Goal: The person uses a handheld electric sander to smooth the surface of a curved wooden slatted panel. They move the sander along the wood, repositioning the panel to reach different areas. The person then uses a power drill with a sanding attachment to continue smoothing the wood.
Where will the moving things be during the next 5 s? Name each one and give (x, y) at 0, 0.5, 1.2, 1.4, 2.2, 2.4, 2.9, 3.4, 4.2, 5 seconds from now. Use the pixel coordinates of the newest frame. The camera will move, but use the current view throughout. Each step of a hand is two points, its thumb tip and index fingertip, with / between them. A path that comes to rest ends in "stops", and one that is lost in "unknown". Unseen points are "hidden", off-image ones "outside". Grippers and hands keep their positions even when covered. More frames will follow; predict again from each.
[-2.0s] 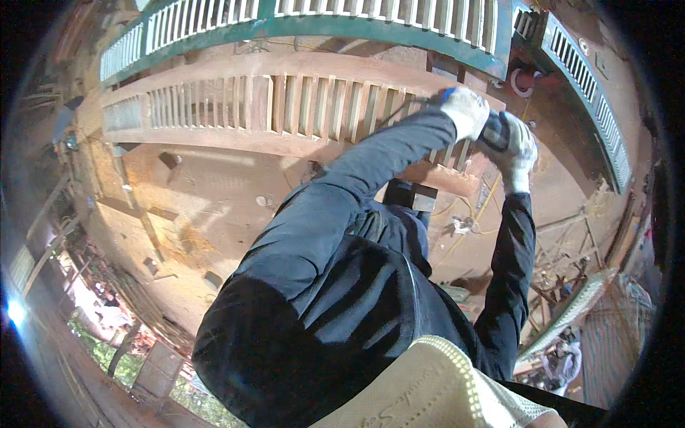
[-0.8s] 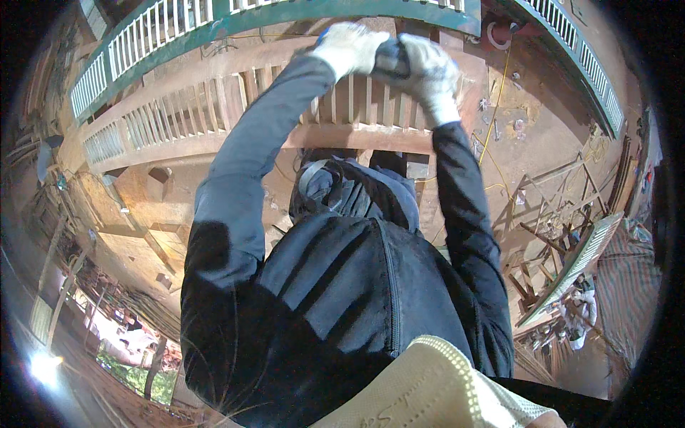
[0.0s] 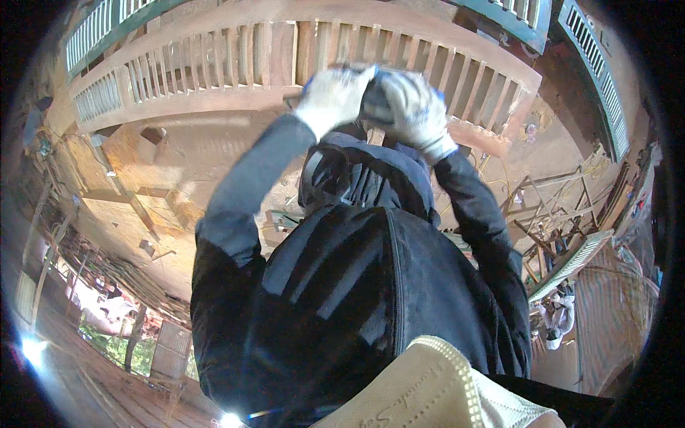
blue handheld electric sander: (374, 98) (378, 60) outside (348, 34) (320, 12) (333, 81) (325, 11) (327, 94) (327, 109) (328, 123)
left hand: (360, 90)/(374, 71) (360, 50)/(365, 39) outside (335, 32)/(333, 20) (304, 17)/outside (316, 71)/(324, 59) (309, 5)/(311, 1) (311, 80)/(322, 69) (311, 98)/(319, 84) (312, 127)/(323, 107)
right hand: (377, 112)/(381, 78) (382, 70)/(388, 40) (349, 6)/outside (357, 51)/(356, 17) (321, 30)/outside (336, 96)/(338, 59) (332, 26)/outside (326, 108)/(331, 76) (327, 124)/(326, 89) (325, 150)/(331, 119)

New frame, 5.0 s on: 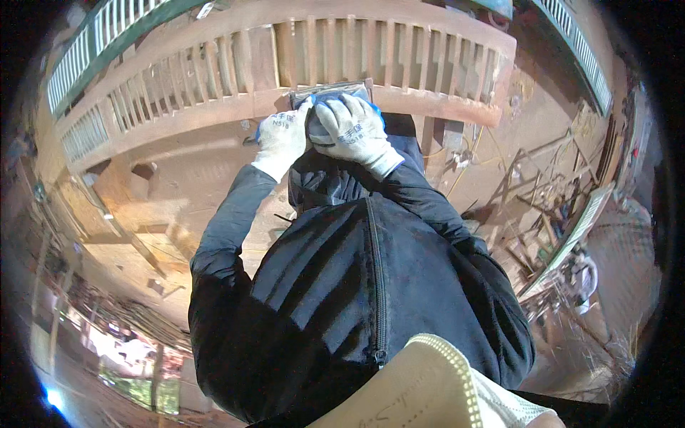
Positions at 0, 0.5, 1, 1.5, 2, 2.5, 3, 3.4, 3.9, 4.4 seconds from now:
blue handheld electric sander: (321, 116) (466, 118) (310, 98) (441, 117) (461, 121) (327, 90) (468, 123) (443, 122) (484, 120) (383, 103)
left hand: (305, 123)/(314, 101) (459, 117)/(458, 107) (269, 129)/(265, 106) (413, 132)/(422, 99) (439, 133)/(448, 101) (280, 125)/(274, 103) (450, 124)/(458, 98) (417, 131)/(427, 101) (464, 121)/(471, 96) (345, 124)/(356, 86)
right hand: (323, 142)/(325, 108) (461, 135)/(479, 112) (283, 120)/(284, 107) (439, 143)/(451, 116) (457, 142)/(473, 113) (305, 113)/(306, 96) (465, 140)/(486, 114) (441, 143)/(460, 120) (480, 133)/(498, 111) (372, 129)/(386, 101)

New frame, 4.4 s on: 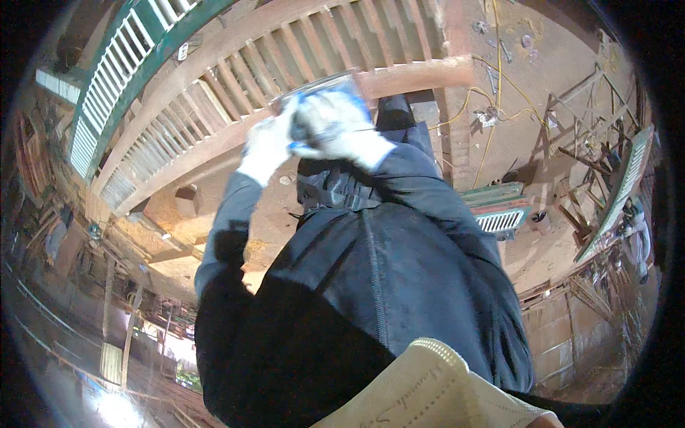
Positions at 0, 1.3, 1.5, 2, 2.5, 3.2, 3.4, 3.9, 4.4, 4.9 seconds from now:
blue handheld electric sander: (314, 109) (475, 30) (474, 50) (468, 17) (469, 32) (480, 59) (488, 34) (464, 70) outside outside
bare wooden slatted shutter panel: (203, 105) (203, 105) (203, 105) (203, 105) (212, 105) (216, 99) stops
left hand: (293, 139)/(291, 99) (489, 77)/(445, 38) (494, 105)/(445, 59) (480, 99)/(458, 73) (283, 47)/(250, 27) (271, 48)/(250, 28) stops
right hand: (297, 146)/(300, 114) (459, 46)/(518, 20) (468, 71)/(507, 44) (457, 45)/(478, 27) (470, 62)/(493, 43) (471, 76)/(482, 73) (486, 55)/(495, 47) (456, 95)/(463, 93) (461, 6)/(469, 0) outside

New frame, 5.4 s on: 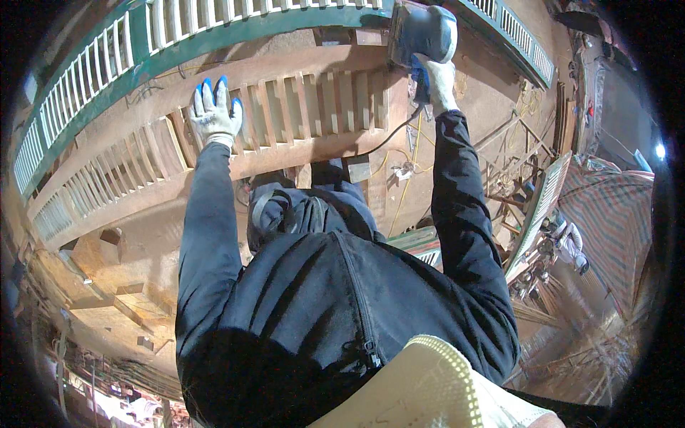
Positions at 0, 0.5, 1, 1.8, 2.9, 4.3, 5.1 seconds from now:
blue handheld electric sander: (423, 36) (421, 59) (398, 45) (395, 68) (145, 120) (294, 110) (324, 158)
bare wooden slatted shutter panel: (174, 142) (172, 144) (173, 143) (175, 144) (159, 149) stops
left hand: (235, 100)/(224, 76) (237, 101)/(224, 77) (236, 99)/(224, 76) (236, 102)/(224, 78) (126, 105)/(123, 101) (306, 86)/(295, 66) (322, 138)/(314, 136)
right hand: (415, 56)/(424, 51) (418, 78)/(426, 75) (398, 70)/(402, 64) (391, 92)/(403, 75) (158, 136)/(161, 114) (273, 148)/(315, 114) (335, 186)/(345, 148)

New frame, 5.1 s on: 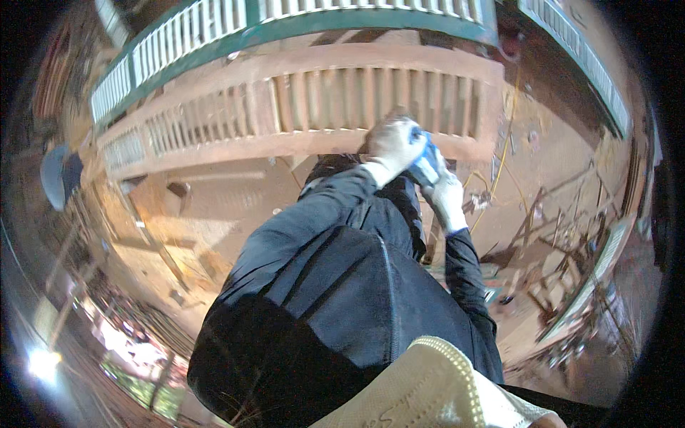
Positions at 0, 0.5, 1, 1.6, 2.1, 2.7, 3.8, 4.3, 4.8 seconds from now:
blue handheld electric sander: (417, 156) (284, 144) (306, 147) (398, 140) (389, 150) (398, 239) (347, 128) (219, 56) (381, 18)
bare wooden slatted shutter panel: (257, 108) (257, 108) (257, 108) (257, 108) (229, 103) (210, 117) (203, 88) (222, 74) (269, 68)
left hand: (420, 135)/(412, 131) (257, 134)/(262, 135) (273, 133)/(281, 134) (291, 166)/(300, 160) (205, 149)/(210, 131) (198, 151)/(202, 136) (135, 106)/(149, 96) (167, 101)/(153, 87) (186, 109)/(169, 90)
right hand: (421, 186)/(438, 152) (305, 157)/(297, 133) (328, 159)/(326, 138) (411, 164)/(417, 126) (365, 140)/(366, 118) (384, 247)/(400, 238) (326, 173)/(344, 173) (222, 101)/(238, 44) (378, 63)/(413, 18)

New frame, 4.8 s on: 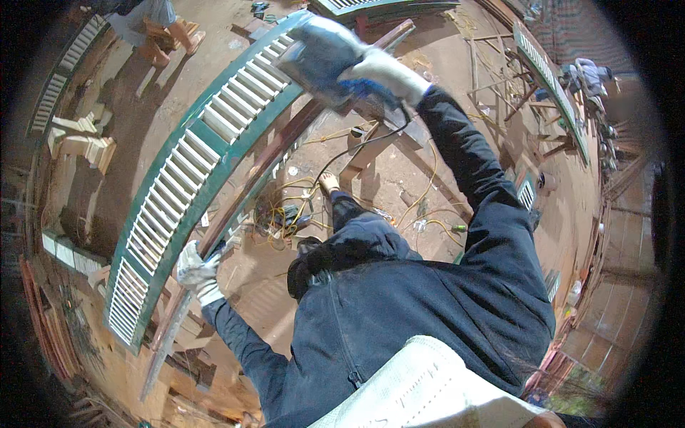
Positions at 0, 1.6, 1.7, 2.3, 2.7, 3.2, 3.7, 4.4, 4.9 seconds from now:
blue handheld electric sander: (323, 61) (442, 21) (441, 23) (272, 123) (190, 221) (297, 95) (221, 178) (241, 150) (277, 142)
bare wooden slatted shutter panel: (262, 171) (270, 182) (262, 191) (235, 213) (227, 219) (233, 208) (228, 212) stops
left hand: (221, 248)/(195, 241) (216, 262)/(195, 246) (214, 264)/(193, 249) (206, 272)/(181, 264) (187, 262)/(179, 259) (207, 267)/(182, 260) (204, 261)/(181, 257) (207, 269)/(182, 263) (204, 268)/(179, 261)
right hand: (344, 79)/(333, 52) (424, 15)/(420, 18) (424, 13)/(419, 16) (304, 134)/(301, 110) (223, 215)/(206, 192) (318, 114)/(314, 100) (253, 181)/(253, 163) (275, 162)/(268, 143) (316, 141)/(292, 118)

